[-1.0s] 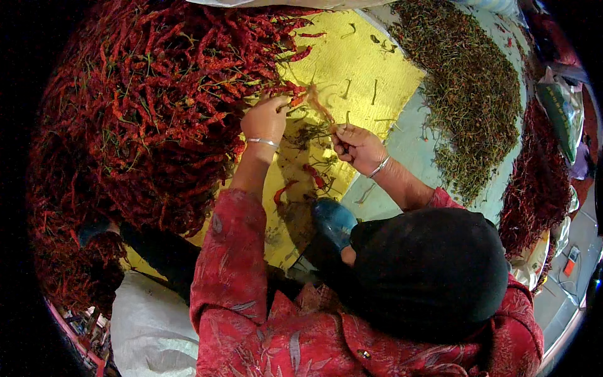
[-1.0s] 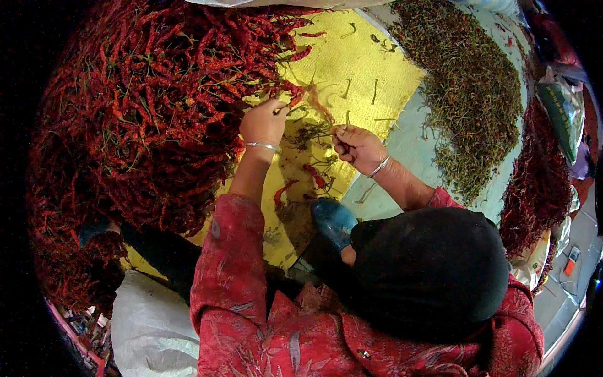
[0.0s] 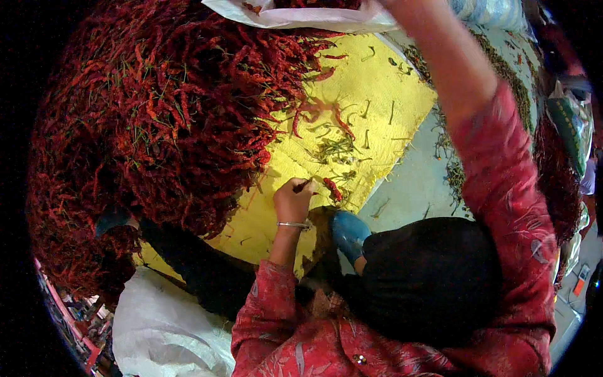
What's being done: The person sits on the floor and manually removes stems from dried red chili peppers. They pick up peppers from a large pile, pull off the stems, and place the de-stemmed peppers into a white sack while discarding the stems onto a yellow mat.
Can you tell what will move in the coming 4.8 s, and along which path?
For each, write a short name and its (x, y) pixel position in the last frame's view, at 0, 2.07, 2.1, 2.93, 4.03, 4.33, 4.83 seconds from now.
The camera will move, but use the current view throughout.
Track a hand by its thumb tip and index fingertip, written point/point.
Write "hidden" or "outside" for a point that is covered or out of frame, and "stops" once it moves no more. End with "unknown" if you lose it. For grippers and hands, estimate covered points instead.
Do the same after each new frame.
long wrinkled red chili: hidden hidden hidden hidden (281, 157) (297, 172) (314, 192)
left hand: (310, 184)/(305, 187) (307, 184)/(305, 183) (307, 186)/(307, 185) outside/(246, 12) (266, 159)/(271, 157) (285, 177)/(293, 174) (313, 198)/(310, 192)

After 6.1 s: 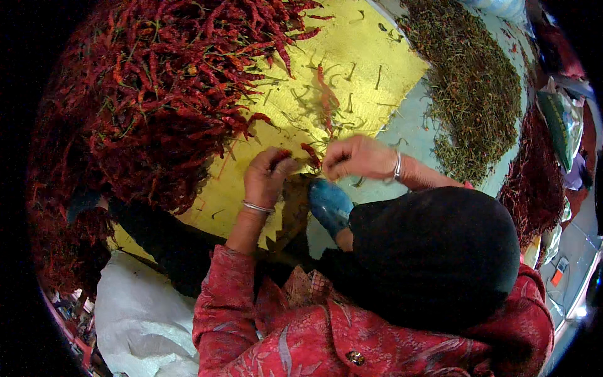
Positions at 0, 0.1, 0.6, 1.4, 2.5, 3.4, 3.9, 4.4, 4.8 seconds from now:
bunch of dried red chilies: (280, 156) (273, 147) (304, 133) (279, 138) (262, 163) (246, 195) (272, 178) (266, 169) (265, 182)
left hand: (298, 159)/(290, 152) (294, 150)/(285, 143) (321, 133)/(312, 127) (280, 123)/(284, 124) (281, 154)/(281, 150) (253, 187)/(260, 188) (287, 170)/(284, 165) (286, 153)/(278, 160) (275, 176)/(277, 170)
right hand: (337, 163)/(336, 157) (348, 120)/(353, 116) (328, 110)/(335, 103) (311, 62)/(328, 60) (281, 123)/(287, 134) (276, 127)/(284, 113) (303, 176)/(306, 170) (339, 119)/(354, 117) (315, 163)/(322, 153)

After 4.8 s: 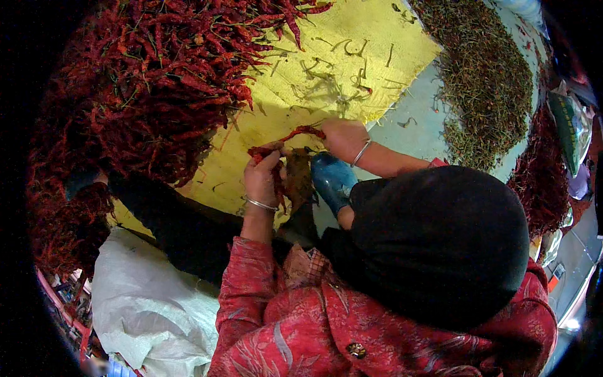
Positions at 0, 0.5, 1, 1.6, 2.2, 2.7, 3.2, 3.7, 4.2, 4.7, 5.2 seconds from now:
bunch of dried red chilies: (267, 156) (286, 144) (284, 143) (297, 143) (295, 143) (207, 174) (259, 157) (240, 162) (265, 160) (260, 165) (268, 161)
curved bright red chili: (281, 135) (281, 135) (281, 135) (281, 135) (281, 135) (281, 135) (265, 131) hidden hidden hidden hidden
left hand: (277, 149)/(280, 143) (305, 142)/(299, 139) (299, 127)/(301, 138) (320, 130)/(320, 132) (315, 134)/(314, 131) (210, 166)/(211, 155) (271, 147)/(268, 144) (238, 144)/(243, 146) (259, 138)/(264, 146) (250, 147)/(256, 147) (263, 139)/(270, 145)
right hand: (319, 137)/(327, 129) (318, 150)/(318, 144) (379, 81)/(387, 70) (322, 113)/(325, 112) (314, 125)/(319, 125) (330, 99)/(319, 83) (293, 140)/(295, 138) (293, 134)/(272, 123) (373, 82)/(371, 58) (359, 39)/(365, 18) (380, 29)/(385, 13)

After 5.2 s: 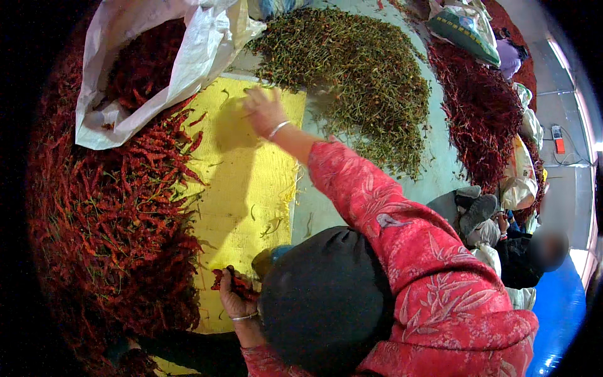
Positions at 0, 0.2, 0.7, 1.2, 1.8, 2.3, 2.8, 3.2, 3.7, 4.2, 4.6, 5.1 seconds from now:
bunch of dried red chilies: (236, 284) (232, 284) (226, 275) (234, 277) (248, 303) (236, 281) (239, 241) (271, 260) (245, 246) (243, 242) (249, 258) (223, 243)
plump red chili: hidden hidden hidden hidden hidden (213, 142) (213, 142) (213, 142) (213, 142) (213, 142) (211, 144) (222, 247)
tapered dark red chili: hidden hidden hidden hidden hidden (248, 153) (244, 223) hidden hidden hidden hidden hidden
slender red chili: hidden hidden hidden hidden hidden (247, 209) (247, 209) (247, 209) (239, 196) hidden hidden hidden
left hand: (221, 272)/(229, 272) (223, 267)/(230, 267) (239, 270)/(232, 260) (243, 271)/(244, 268) (228, 285)/(239, 294) (226, 264)/(233, 262) (250, 234)/(241, 233) (272, 252)/(267, 252) (252, 244)/(245, 240) (259, 239)/(256, 243) (243, 243)/(249, 246) (225, 228)/(222, 228)
right hand: (243, 122)/(237, 105) (312, 99)/(311, 92) (366, 142)/(362, 133) (326, 145)/(327, 124) (219, 185)/(206, 183) (242, 138)/(247, 129) (236, 211)/(238, 209) (265, 236)/(268, 240) (262, 189)/(260, 185) (261, 228)/(260, 222) (225, 135)/(225, 130) (250, 229)/(246, 220)

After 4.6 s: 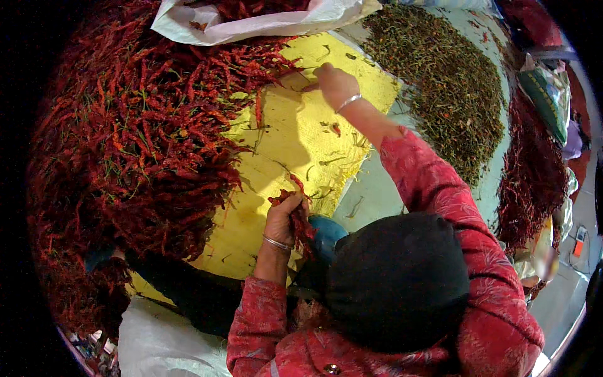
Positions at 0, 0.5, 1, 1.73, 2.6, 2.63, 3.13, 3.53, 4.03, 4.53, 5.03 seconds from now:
bunch of dried red chilies: (295, 212) (279, 186) (290, 205) (264, 208) (287, 208) (287, 208) (269, 226) (273, 219) (292, 219) (259, 230) (216, 287)
plump red chili: (312, 87) (292, 190) hidden hidden hidden hidden hidden hidden hidden hidden hidden
straight orange-red chili: (259, 108) (259, 108) (259, 108) (262, 101) (292, 191) (292, 191) hidden hidden hidden hidden hidden
small red chili: (297, 182) (297, 182) (297, 182) (297, 182) (297, 182) (297, 182) (297, 182) (290, 175) (299, 216) hidden hidden
left hand: (297, 195)/(301, 200) (291, 173)/(286, 171) (304, 204)/(297, 203) (271, 192)/(269, 191) (301, 198)/(299, 193) (302, 198)/(301, 196) (277, 217)/(275, 216) (284, 210)/(282, 210) (292, 217)/(287, 209) (250, 210)/(255, 214) (208, 271)/(208, 269)
right hand: (321, 86)/(322, 81) (312, 184)/(312, 175) (305, 198)/(305, 190) (268, 127)/(261, 122) (296, 181)/(297, 174) (296, 183)/(296, 175) (331, 168)/(331, 156) (288, 182)/(292, 171) (311, 229)/(311, 224) (326, 132)/(323, 125) (229, 93)/(221, 85)

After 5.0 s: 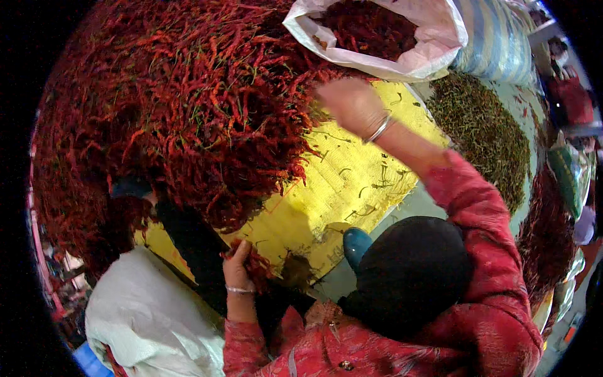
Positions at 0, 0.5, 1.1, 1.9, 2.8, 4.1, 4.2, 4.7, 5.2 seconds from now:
bunch of dried red chilies: (249, 260) (286, 253) outside hidden hidden hidden hidden hidden hidden
clump of red chilies with stems: (306, 99) (339, 121) (368, 155) (346, 163) stops
left hand: (248, 243)/(248, 242) (285, 237)/(287, 241) (145, 372)/(140, 371) (310, 223)/(301, 200) (347, 243)/(344, 241) (330, 241)/(337, 247) (331, 247)/(339, 251) (337, 243)/(336, 246) (312, 230)/(308, 227)
right hand: (333, 104)/(328, 95) (351, 144)/(354, 124) (387, 169)/(388, 166) (349, 200)/(340, 198) (349, 236)/(350, 231) (345, 235)/(341, 230) (342, 233)/(337, 230) (332, 230)/(333, 224) (316, 190)/(322, 183)

